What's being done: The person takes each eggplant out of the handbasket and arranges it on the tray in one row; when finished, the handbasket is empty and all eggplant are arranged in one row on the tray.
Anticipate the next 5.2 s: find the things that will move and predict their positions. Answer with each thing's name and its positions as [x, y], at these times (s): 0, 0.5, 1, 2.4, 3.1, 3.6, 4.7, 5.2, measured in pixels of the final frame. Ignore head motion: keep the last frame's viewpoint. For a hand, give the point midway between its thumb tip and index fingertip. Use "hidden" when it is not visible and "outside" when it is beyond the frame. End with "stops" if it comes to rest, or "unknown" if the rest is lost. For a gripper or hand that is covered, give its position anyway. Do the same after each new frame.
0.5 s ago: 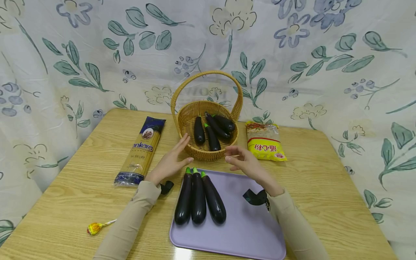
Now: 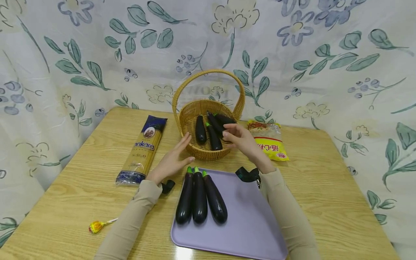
right hand: [220, 130] [218, 122] [217, 117] [208, 115] [201, 114] [198, 117] [197, 119] [191, 125]

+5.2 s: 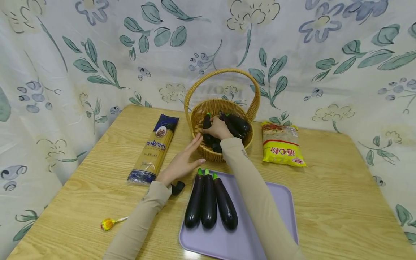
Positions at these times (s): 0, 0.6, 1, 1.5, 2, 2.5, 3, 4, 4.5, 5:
dark purple eggplant with green stem: [208, 129] [206, 124] [208, 121] [210, 120] [211, 121] [218, 122] [224, 125] [236, 138] [238, 149] [243, 171]
right hand: [202, 125] [202, 120] [204, 116] [205, 114] [207, 115] [214, 117] [221, 118] [234, 130] [235, 142] [238, 161]

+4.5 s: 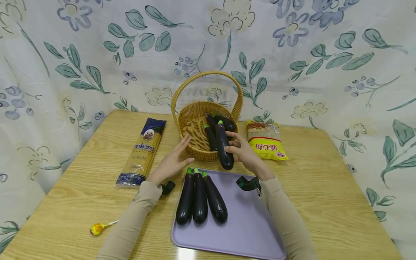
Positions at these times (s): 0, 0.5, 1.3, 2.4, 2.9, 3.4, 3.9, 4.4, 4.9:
dark purple eggplant with green stem: [224, 146] [229, 166] [232, 181] [228, 196] [229, 198] stops
right hand: [221, 140] [224, 157] [228, 174] [223, 187] [224, 191] [227, 189] [232, 173] [232, 155] [228, 138]

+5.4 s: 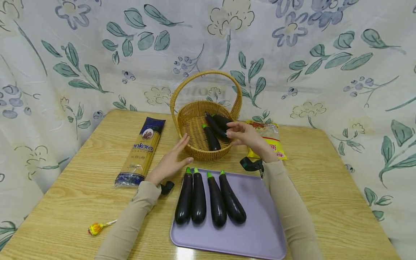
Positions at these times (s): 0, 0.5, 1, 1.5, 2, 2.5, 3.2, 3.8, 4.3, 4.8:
dark purple eggplant with green stem: [212, 139] [212, 139] [212, 139] [212, 139] [212, 139] [212, 139] [211, 140] [208, 139] [206, 138] [204, 133]
right hand: [223, 129] [217, 124] [210, 123] [205, 125] [203, 127] [202, 130] [200, 134] [199, 133] [197, 136] [196, 130]

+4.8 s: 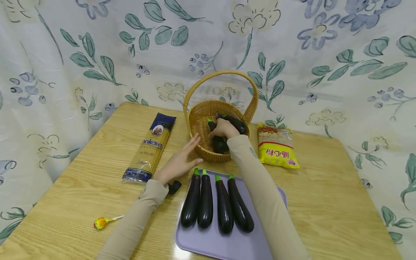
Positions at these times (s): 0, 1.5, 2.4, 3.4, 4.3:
dark purple eggplant with green stem: [216, 134] [224, 133] [244, 146] [253, 163] [255, 186]
right hand: [208, 130] [219, 122] [239, 134] [248, 151] [249, 173]

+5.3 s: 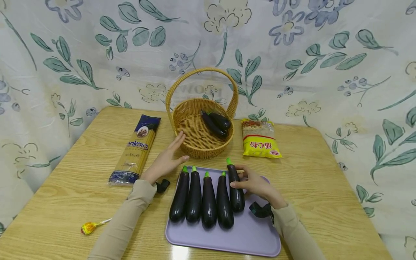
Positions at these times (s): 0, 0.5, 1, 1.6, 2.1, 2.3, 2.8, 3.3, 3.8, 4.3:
right hand: [228, 175] [228, 177] [228, 178] [228, 178] [235, 169] [235, 166] [238, 142] [226, 126] [218, 117] [212, 117]

